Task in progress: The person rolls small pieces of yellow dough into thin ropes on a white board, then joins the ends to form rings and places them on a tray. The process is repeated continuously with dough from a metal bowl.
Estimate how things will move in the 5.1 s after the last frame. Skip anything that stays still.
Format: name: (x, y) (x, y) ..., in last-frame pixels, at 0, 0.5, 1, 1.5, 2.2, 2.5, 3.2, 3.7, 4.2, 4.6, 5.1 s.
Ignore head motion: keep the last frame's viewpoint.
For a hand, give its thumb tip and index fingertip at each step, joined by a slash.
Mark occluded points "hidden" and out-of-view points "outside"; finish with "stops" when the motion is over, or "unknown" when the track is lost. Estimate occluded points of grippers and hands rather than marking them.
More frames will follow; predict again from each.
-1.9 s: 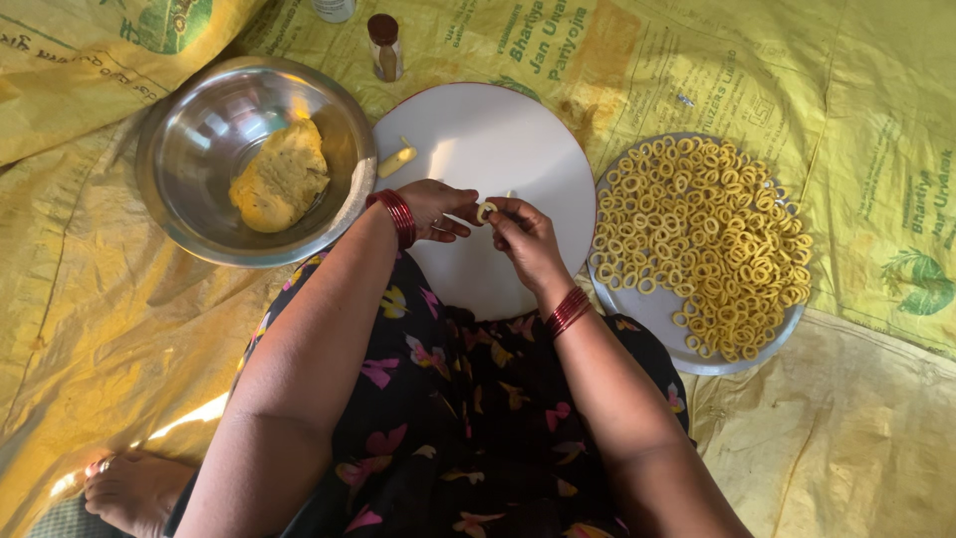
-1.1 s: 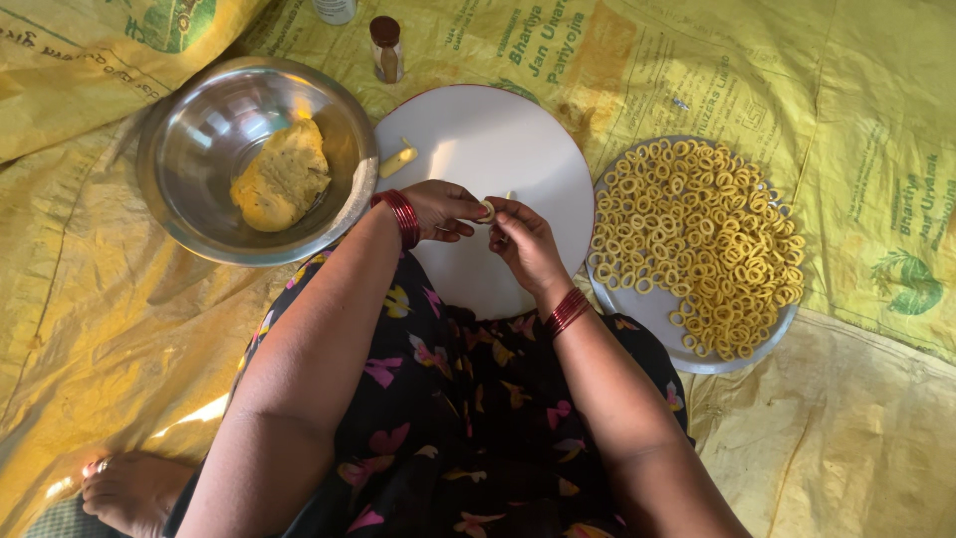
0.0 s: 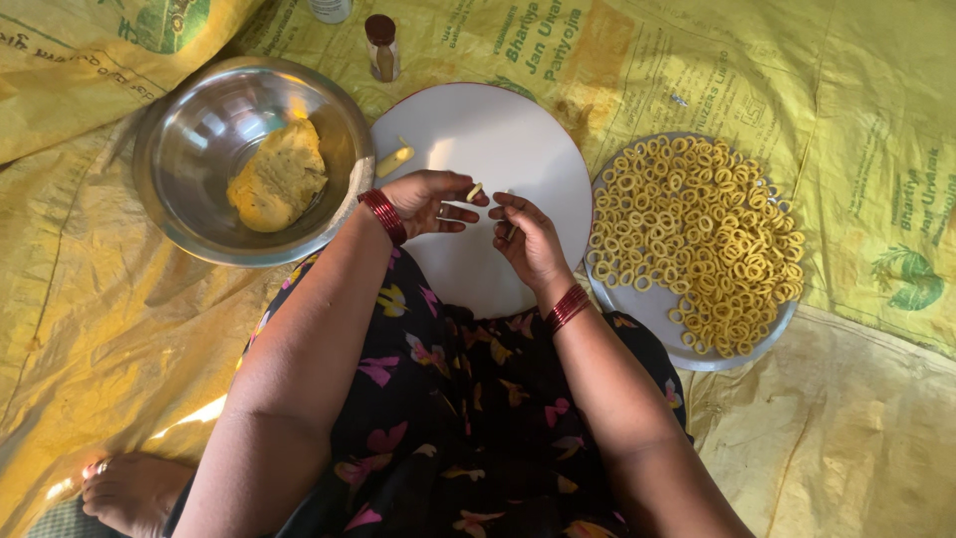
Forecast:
small yellow dough ring: (475, 193) (470, 181) (478, 185) (468, 194) (466, 202) (463, 205) (464, 204) (470, 222) (474, 236) (477, 247) hidden
left hand: (469, 178)/(474, 189) (465, 166)/(472, 177) (479, 193)/(485, 196) (473, 176)/(474, 195) (472, 183)/(473, 201) (472, 182)/(470, 203) (466, 174)/(471, 197) (472, 213)/(470, 229) (493, 234)/(469, 244) (484, 235)/(471, 230) (461, 193)/(441, 198)
right hand: (510, 209)/(498, 199) (511, 210)/(499, 202) (513, 210)/(501, 202) (508, 212)/(498, 204) (493, 246)/(488, 239) (495, 234)/(492, 228) (506, 230)/(502, 224) (504, 228)/(492, 229) (504, 214)/(471, 231) (506, 214)/(469, 224) (569, 223)/(565, 206)

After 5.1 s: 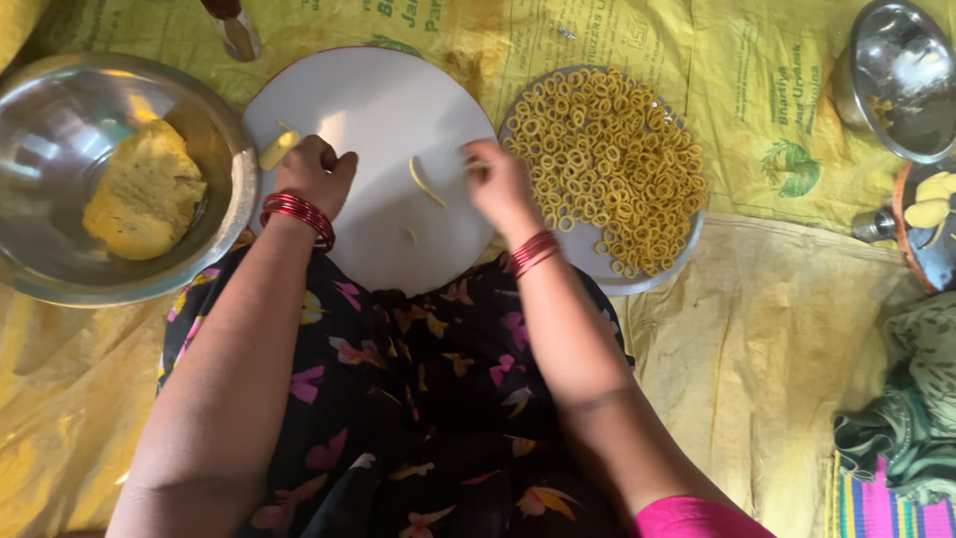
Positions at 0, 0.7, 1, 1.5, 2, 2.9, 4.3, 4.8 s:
thin yellow dough rope: (423, 182) (423, 182) (423, 182) (423, 182) (423, 182) (423, 182) hidden (466, 130)
left hand: (353, 158)/(332, 168) (351, 157)/(347, 163) (359, 169)/(351, 169) (362, 168)/(350, 170) (328, 134)/(334, 163) (354, 156)/(350, 174) (428, 216)/(425, 216) (443, 214)/(438, 216)
right hand: (476, 169)/(469, 152) (547, 228)/(539, 222) (551, 222)/(546, 220) (538, 199)/(545, 195) (404, 215)/(407, 214) (420, 189)/(426, 185) (311, 265)/(305, 253) (309, 261)/(311, 259)

